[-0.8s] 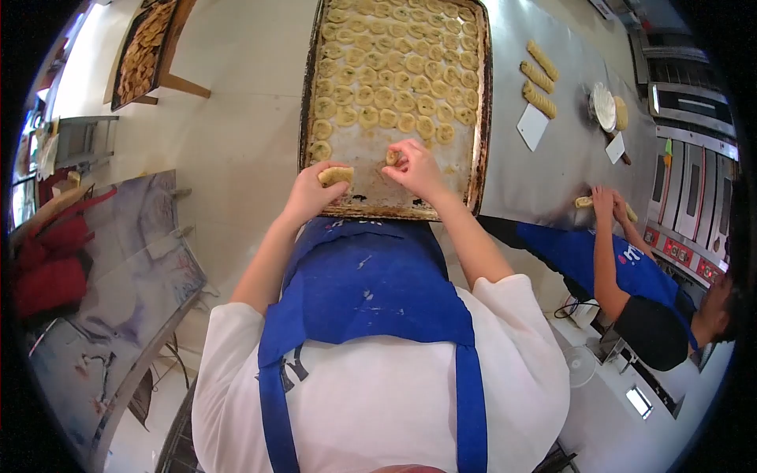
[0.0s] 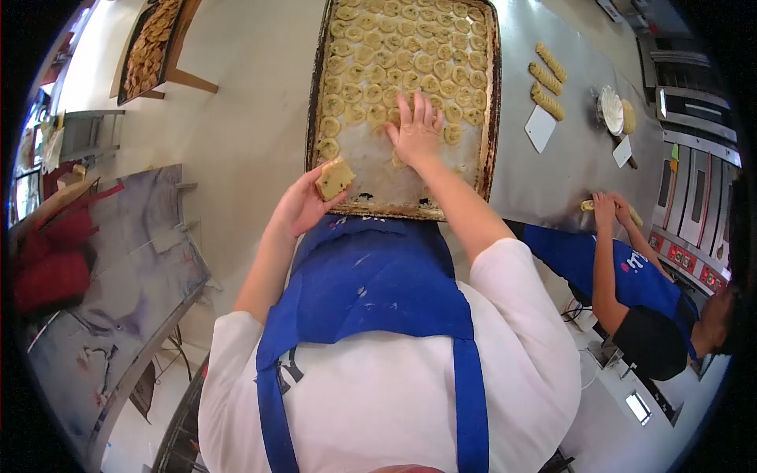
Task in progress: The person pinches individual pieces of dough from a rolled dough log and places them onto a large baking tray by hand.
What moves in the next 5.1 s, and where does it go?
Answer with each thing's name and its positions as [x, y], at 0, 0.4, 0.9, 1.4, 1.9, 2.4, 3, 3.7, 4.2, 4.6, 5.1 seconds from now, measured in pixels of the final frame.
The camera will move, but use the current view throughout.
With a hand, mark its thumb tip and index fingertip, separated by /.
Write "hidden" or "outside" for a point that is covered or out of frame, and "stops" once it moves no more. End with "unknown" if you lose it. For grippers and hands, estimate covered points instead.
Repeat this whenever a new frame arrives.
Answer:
rolled dough log: [335, 180] [338, 177] [339, 178] [341, 178] [346, 181] [354, 176] [353, 171] [332, 175] stops
small round dough piece: [397, 158] [397, 157] [398, 155] [467, 144] [473, 135] stops
left hand: [317, 168]/[336, 162] [321, 165]/[339, 161] [324, 166]/[342, 161] [326, 166]/[345, 161] [331, 168]/[350, 164] [360, 172]/[365, 164] [364, 175]/[365, 163] [341, 182]/[341, 166] [332, 177]/[339, 164] stops
right hand: [387, 124]/[399, 96] [383, 132]/[397, 110] [400, 163]/[408, 158] [475, 142]/[473, 136] [483, 128]/[483, 125] [371, 182]/[368, 161] [372, 177]/[370, 163] [392, 157]/[395, 133] [381, 130]/[393, 102] [377, 137]/[392, 114] [396, 166]/[405, 157]

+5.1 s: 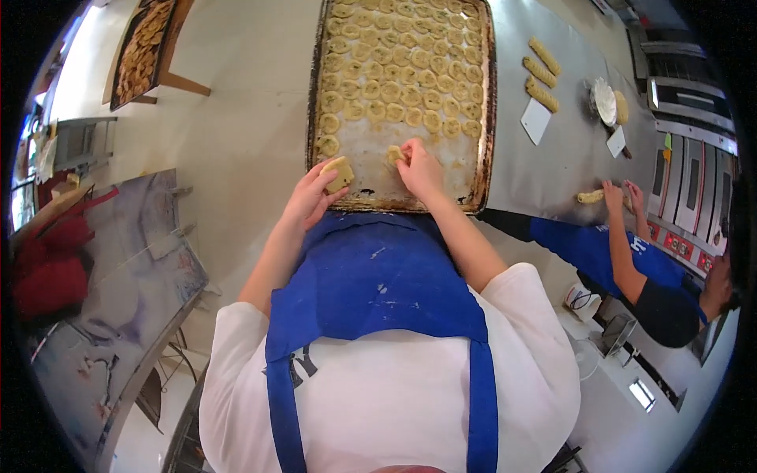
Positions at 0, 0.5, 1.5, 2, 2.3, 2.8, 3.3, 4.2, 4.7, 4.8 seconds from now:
rolled dough log: [338, 174] [341, 176] [335, 183] [337, 182] [335, 184] [338, 178] [332, 178] [318, 188] [329, 183] [328, 184]
small round dough piece: [395, 154] [463, 148] [408, 142] [409, 132] [409, 137] [409, 140] [409, 144] [347, 133] [340, 132] [340, 132]
left hand: [332, 170]/[337, 159] [336, 170]/[342, 161] [329, 178]/[337, 168] [331, 177]/[340, 167] [327, 179]/[336, 169] [331, 173]/[341, 164] [324, 173]/[334, 162] [310, 185]/[319, 173] [328, 173]/[335, 170] [327, 173]/[334, 170]
right hand: [397, 161]/[405, 152] [469, 143]/[471, 137] [470, 155]/[474, 149] [399, 135]/[409, 130] [402, 137]/[406, 133] [396, 112]/[408, 92] [415, 146]/[423, 138] [354, 129]/[355, 120] [339, 175]/[337, 166] [339, 180]/[335, 166]

